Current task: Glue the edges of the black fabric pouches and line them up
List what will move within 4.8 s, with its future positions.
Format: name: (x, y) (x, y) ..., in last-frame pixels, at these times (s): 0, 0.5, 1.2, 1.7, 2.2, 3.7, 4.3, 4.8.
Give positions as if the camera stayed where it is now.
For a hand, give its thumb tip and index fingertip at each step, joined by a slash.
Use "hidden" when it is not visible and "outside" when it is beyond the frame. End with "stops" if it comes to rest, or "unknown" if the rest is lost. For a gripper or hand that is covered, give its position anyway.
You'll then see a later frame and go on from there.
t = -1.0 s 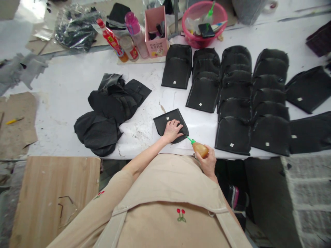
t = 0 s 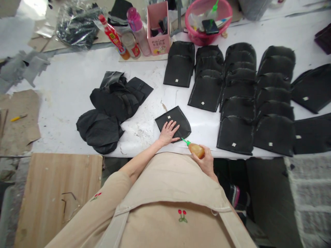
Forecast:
left hand: (179, 138)/(179, 126) (176, 144)/(177, 128) (172, 141)/(178, 128) (172, 141)/(178, 128) (174, 141)/(178, 127) (184, 139)/(184, 125) (184, 137)/(184, 125) (183, 135)/(184, 125)
right hand: (193, 153)/(199, 146) (193, 153)/(198, 147) (191, 154)/(196, 147) (188, 154)/(192, 147) (192, 152)/(197, 146) (199, 152)/(205, 146) (199, 152)/(206, 147) (194, 154)/(200, 148)

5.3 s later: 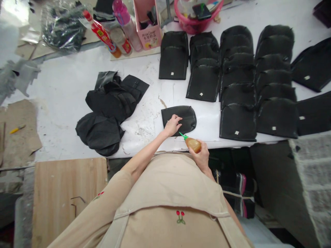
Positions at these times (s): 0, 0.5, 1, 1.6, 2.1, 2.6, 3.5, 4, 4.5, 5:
glue squeeze bottle with green nozzle: (193, 144) (185, 144) (179, 143) (202, 136) (210, 131) (210, 131) (209, 130) (205, 132) (201, 126) (200, 131)
black fabric pouch: (179, 120) (179, 120) (179, 121) (180, 121) (173, 119) (171, 65) (173, 74) stops
black fabric pouch: (135, 87) (135, 87) (135, 87) (135, 87) (135, 87) (135, 87) (135, 87) (131, 84) (143, 108) (175, 126)
left hand: (180, 125)/(182, 120) (165, 124)/(163, 121) (164, 124)/(164, 123) (164, 122)/(163, 123) (163, 116)/(161, 114) (165, 72)/(163, 62) (153, 97)/(154, 92) (137, 91)/(136, 90) (127, 111)/(128, 109) (172, 144)/(172, 136)
right hand: (191, 147)/(196, 141) (183, 147)/(188, 141) (177, 147)/(181, 139) (206, 135)/(203, 132) (215, 130)/(213, 128) unknown

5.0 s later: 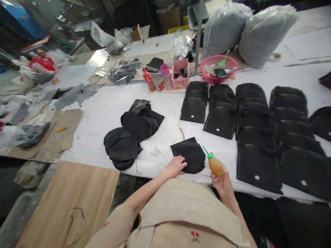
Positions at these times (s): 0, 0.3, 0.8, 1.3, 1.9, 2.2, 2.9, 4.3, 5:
glue squeeze bottle with green nozzle: (216, 166) (214, 165) (215, 165) (216, 165) (217, 164) (216, 164) (217, 164) (218, 156) (208, 142)
black fabric pouch: (189, 155) (188, 154) (188, 156) (187, 156) (184, 148) (183, 146) (184, 146) (186, 151) (186, 151)
left hand: (184, 173)/(185, 165) (186, 173)/(182, 170) (188, 170)/(185, 165) (184, 165)/(184, 164) (172, 143)/(173, 142) (180, 149)/(179, 142) (179, 143)/(178, 143) (191, 152)/(189, 141) (194, 161)/(189, 141)
right hand: (221, 165)/(218, 163) (220, 165)/(218, 163) (220, 164)/(217, 162) (222, 165)/(220, 163) (222, 163)/(219, 162) (220, 162)/(217, 161) (222, 163)/(219, 161) (219, 156)/(222, 154) (205, 143)/(210, 138)

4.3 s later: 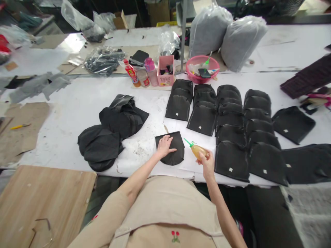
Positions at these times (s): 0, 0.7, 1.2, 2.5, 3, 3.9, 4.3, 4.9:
glue squeeze bottle with green nozzle: (198, 152) (190, 139) (191, 140) (195, 154) (197, 161) (198, 165) (198, 168) (200, 165)
left hand: (175, 149)/(173, 139) (177, 157)/(173, 138) (177, 157)/(173, 138) (176, 157)/(173, 138) (176, 157)/(173, 138) (179, 159)/(182, 157) stops
right hand: (199, 152)/(202, 150) (188, 140)/(192, 135) (187, 140)/(192, 135) (193, 156)/(197, 150) (195, 162)/(199, 157) (195, 166)/(200, 160) (195, 169)/(199, 163) (198, 168)/(201, 160)

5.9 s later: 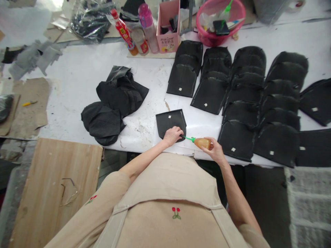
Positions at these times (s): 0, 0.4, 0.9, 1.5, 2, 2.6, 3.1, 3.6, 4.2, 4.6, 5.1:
glue squeeze bottle with green nozzle: (202, 144) (205, 146) (201, 147) (200, 148) (199, 150) (195, 152) (194, 152) (191, 154) (188, 155) stops
left hand: (181, 138)/(182, 135) (182, 136)/(182, 133) (183, 135)/(183, 132) (183, 135)/(183, 132) (183, 135)/(183, 132) (181, 134)/(183, 132) (172, 144)/(173, 137) (172, 146)/(173, 137) (172, 146)/(174, 136) (170, 147)/(175, 136) (173, 145)/(176, 134)
right hand: (201, 147)/(204, 139) (202, 150)/(208, 143) (198, 150)/(205, 144) (197, 151)/(204, 145) (196, 153)/(203, 146) (192, 155)/(198, 148) (191, 156)/(197, 149) (188, 157)/(193, 150) (186, 158)/(191, 151) (186, 158)/(191, 150) (185, 156)/(189, 148)

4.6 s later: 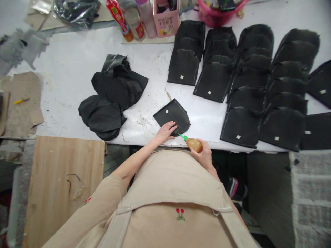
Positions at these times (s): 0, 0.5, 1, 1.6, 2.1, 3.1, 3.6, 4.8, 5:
glue squeeze bottle with green nozzle: (193, 144) (192, 143) (191, 143) (195, 143) (201, 141) (203, 141) (198, 142) stops
left hand: (174, 138)/(178, 127) (177, 136)/(179, 125) (175, 137)/(179, 125) (174, 137)/(179, 125) (176, 136)/(179, 124) (181, 132)/(182, 121) stops
right hand: (191, 147)/(196, 140) (190, 146)/(194, 138) (189, 146)/(192, 138) (192, 146)/(197, 139) (204, 141)/(204, 139) (202, 143)/(208, 138) (195, 145)/(202, 138) stops

